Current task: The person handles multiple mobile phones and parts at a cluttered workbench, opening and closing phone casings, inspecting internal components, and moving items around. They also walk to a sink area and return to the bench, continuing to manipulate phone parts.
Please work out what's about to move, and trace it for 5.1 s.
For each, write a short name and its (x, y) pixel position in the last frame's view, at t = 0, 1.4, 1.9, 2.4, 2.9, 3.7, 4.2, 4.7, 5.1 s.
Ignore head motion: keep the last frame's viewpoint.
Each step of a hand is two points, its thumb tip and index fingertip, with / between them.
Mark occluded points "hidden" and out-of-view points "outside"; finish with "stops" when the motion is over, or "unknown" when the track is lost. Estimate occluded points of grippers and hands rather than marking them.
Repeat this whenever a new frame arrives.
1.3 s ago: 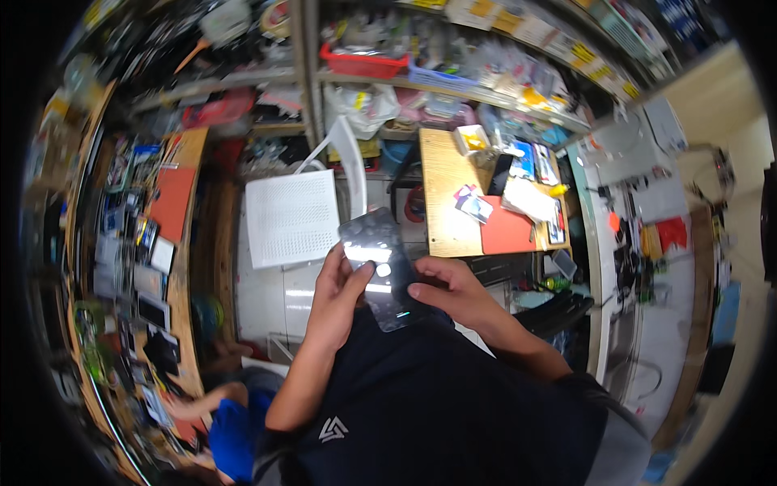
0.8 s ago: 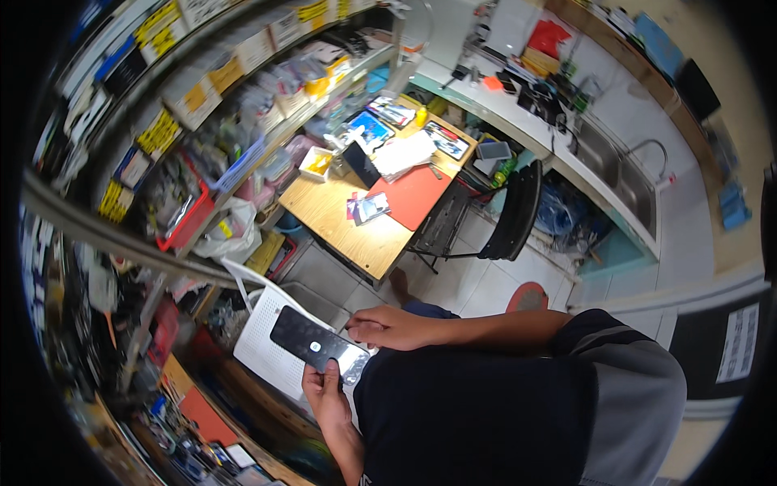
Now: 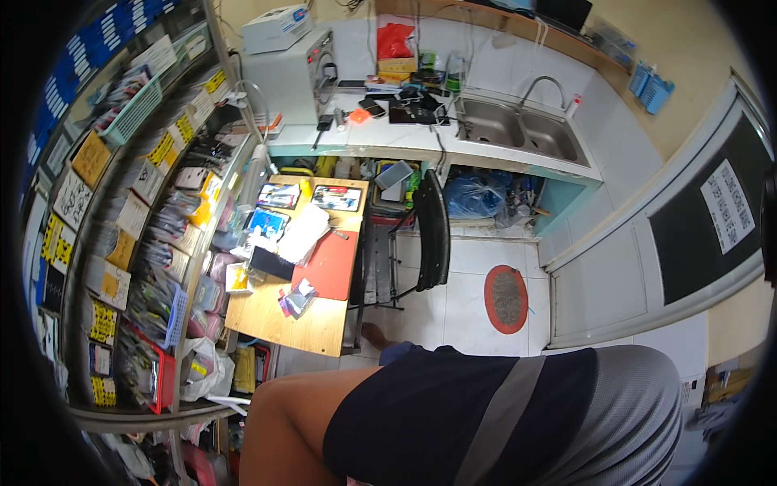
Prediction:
black phone screen with small white sticker: hidden (259, 320) (267, 333) (273, 316) (269, 350) outside outside outside outside
white bubble wrap packaging: (303, 233) (384, 176) hidden hidden hidden hidden hidden hidden hidden
small antistatic bag with white label: (300, 296) (300, 296) (300, 296) (300, 296) (300, 296) (297, 379) outside (313, 472) outside
left hand: (303, 421)/(294, 415) (283, 349)/(270, 334) (273, 336)/(273, 345) (273, 320)/(272, 323) (294, 372)/(287, 372) outside outside outside outside
right hand: outside (400, 194)/(404, 173) (357, 184)/(375, 181) (403, 267)/(403, 266) (380, 310)/(384, 305) (314, 362)/(316, 360) (303, 477)/(305, 473) (312, 451)/(311, 445) (286, 472)/(286, 469)

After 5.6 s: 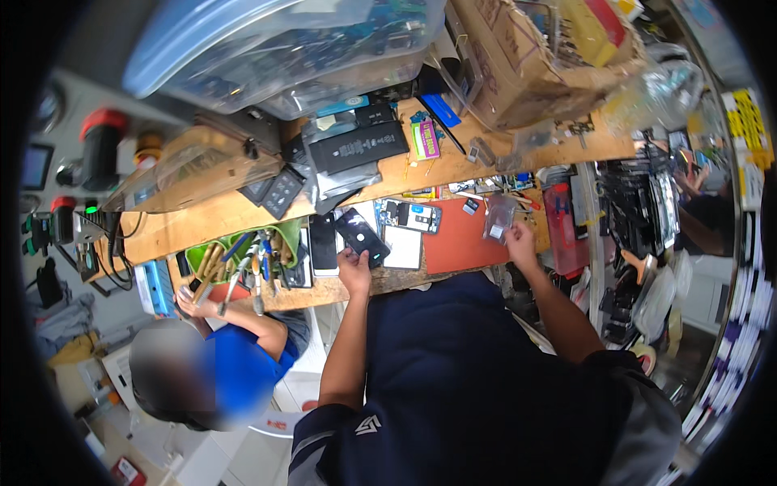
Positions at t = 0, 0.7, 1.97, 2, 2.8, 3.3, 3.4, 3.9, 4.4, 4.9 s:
small antistatic bag with white label: (499, 219) hidden hidden hidden (494, 150) stops
left hand: (365, 252)/(352, 252) (384, 357)/(387, 359) (448, 276)/(439, 264) (446, 276)/(438, 264) (479, 221)/(471, 223) (500, 187)/(494, 190) (502, 188)/(497, 191) (522, 207)/(517, 195) (515, 201)/(509, 198) (514, 200)/(506, 203)
right hand: (506, 230)/(506, 229) (493, 296)/(498, 295) (471, 286)/(467, 285) (468, 287)/(464, 285) (497, 303)/(490, 299) (505, 164)/(501, 160) (510, 166)/(505, 162) (515, 164)/(512, 158) (491, 163)/(495, 144) (476, 173)/(477, 155)

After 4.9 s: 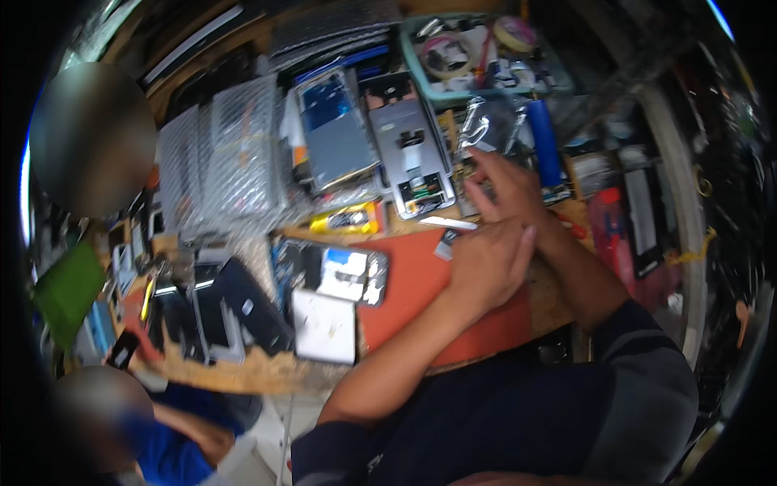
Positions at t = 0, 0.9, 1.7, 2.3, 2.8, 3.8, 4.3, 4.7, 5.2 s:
replacement display with A05s label and orange flex cable: (408, 146) (408, 146) (488, 156) (456, 155) (453, 138) (502, 175) (478, 235) (470, 244) (472, 271)
left hand: (539, 231)/(525, 237) (394, 177)/(375, 176) (477, 217)/(459, 172) (445, 199)/(448, 193) (448, 188)/(446, 180) (468, 230)/(467, 224) outside (300, 293)/(297, 270) (314, 300)/(337, 245)
right hand: (465, 183)/(462, 148) (459, 187)/(460, 152) (518, 156)/(506, 128) (482, 180)/(479, 151) (490, 177)/(482, 154) (497, 195)/(496, 178) (508, 217)/(494, 184) (471, 198)/(454, 195) (453, 244)/(451, 254)

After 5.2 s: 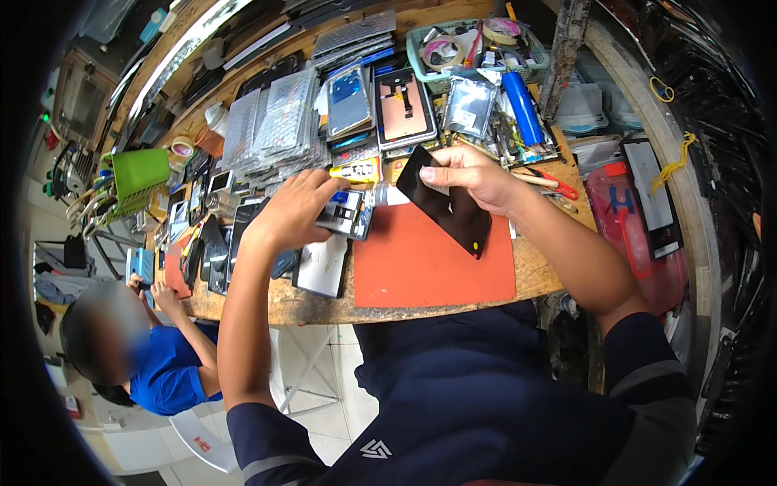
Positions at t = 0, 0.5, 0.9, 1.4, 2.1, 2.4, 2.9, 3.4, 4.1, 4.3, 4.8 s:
replacement display with A05s label and orange flex cable: (444, 202) (449, 196) (438, 211) (445, 201) (433, 160) (433, 146) (412, 139) (411, 138) (415, 141) (411, 135) (347, 125)
opened phone chassis with blue sticker: (334, 210) (435, 275) stops
left hand: (322, 233)/(345, 186) (421, 299)/(440, 249) (383, 265)/(380, 254) (392, 278)/(379, 266) (429, 168)/(412, 163) (430, 144)/(431, 137) (409, 152)/(413, 136) (409, 148)/(410, 135) (414, 149)/(413, 137) (410, 143)/(409, 135) (348, 132)/(344, 127)
right hand: (424, 173)/(427, 188) (430, 157)/(428, 175) (430, 164)/(420, 178) (431, 161)/(425, 176) (449, 128)/(450, 153) (448, 127)/(442, 115) (440, 162)/(432, 156) (439, 162)/(431, 158) (442, 166)/(440, 164) (444, 159)/(441, 150) (441, 205)/(437, 178)

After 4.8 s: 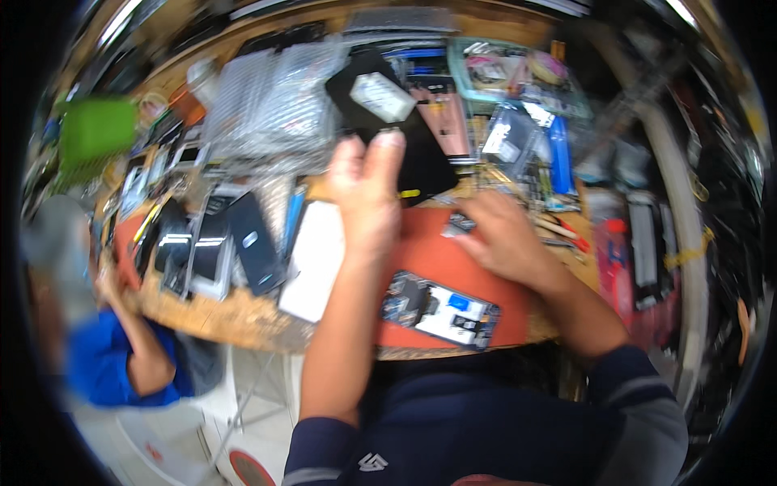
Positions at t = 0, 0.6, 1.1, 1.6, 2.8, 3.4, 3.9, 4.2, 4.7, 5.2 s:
replacement display with A05s label and orange flex cable: (391, 128) (436, 135) (429, 150) (467, 166) (451, 180) (427, 194) (430, 247) (399, 245) (362, 218) (361, 198)
small black part with white label: (459, 225) (476, 218) hidden hidden hidden hidden hidden (469, 213) stops
left hand: (393, 137)/(384, 129) (433, 142)/(430, 123) (429, 151)/(429, 138) (462, 180)/(460, 147) (158, 185)/(169, 172) (232, 250)/(242, 252) (336, 309)/(345, 292) (366, 288)/(352, 251) (340, 248)/(329, 223) (223, 280)/(219, 267)
right hand: (461, 238)/(463, 209) (477, 224)/(478, 209) (484, 204)/(479, 195) (488, 213)/(488, 194) (481, 209)/(484, 206) (469, 219)/(467, 208) (474, 216)/(466, 206) (467, 219)/(463, 181) (470, 220)/(466, 189) (466, 228)/(461, 198)

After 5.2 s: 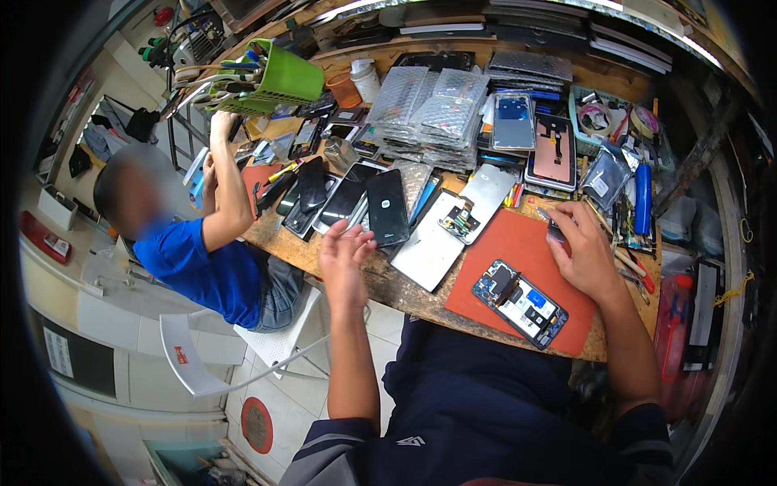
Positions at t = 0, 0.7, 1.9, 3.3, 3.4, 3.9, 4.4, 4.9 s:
black screen with label and rubber band: hidden (296, 241) (500, 237) (533, 216) (533, 216) (547, 225) (562, 236) (562, 236)
gray-backed phone display with pale frame: hidden hidden (489, 233) (595, 234) (596, 230) (572, 244) (513, 248) (452, 228)
left hand: (348, 231)/(345, 223) (274, 243)/(287, 216) (495, 298)/(468, 245) (521, 211)/(514, 190) (518, 215)/(515, 195) (539, 216)/(539, 218) (477, 240)/(481, 231) (426, 234)/(429, 227)
right hand: (555, 241)/(555, 214) (552, 248)/(551, 223) (527, 239)/(514, 220) (630, 230)/(586, 204) (628, 224)/(585, 198) (602, 233)/(555, 229) (562, 288)/(555, 289) (697, 331)/(700, 332)

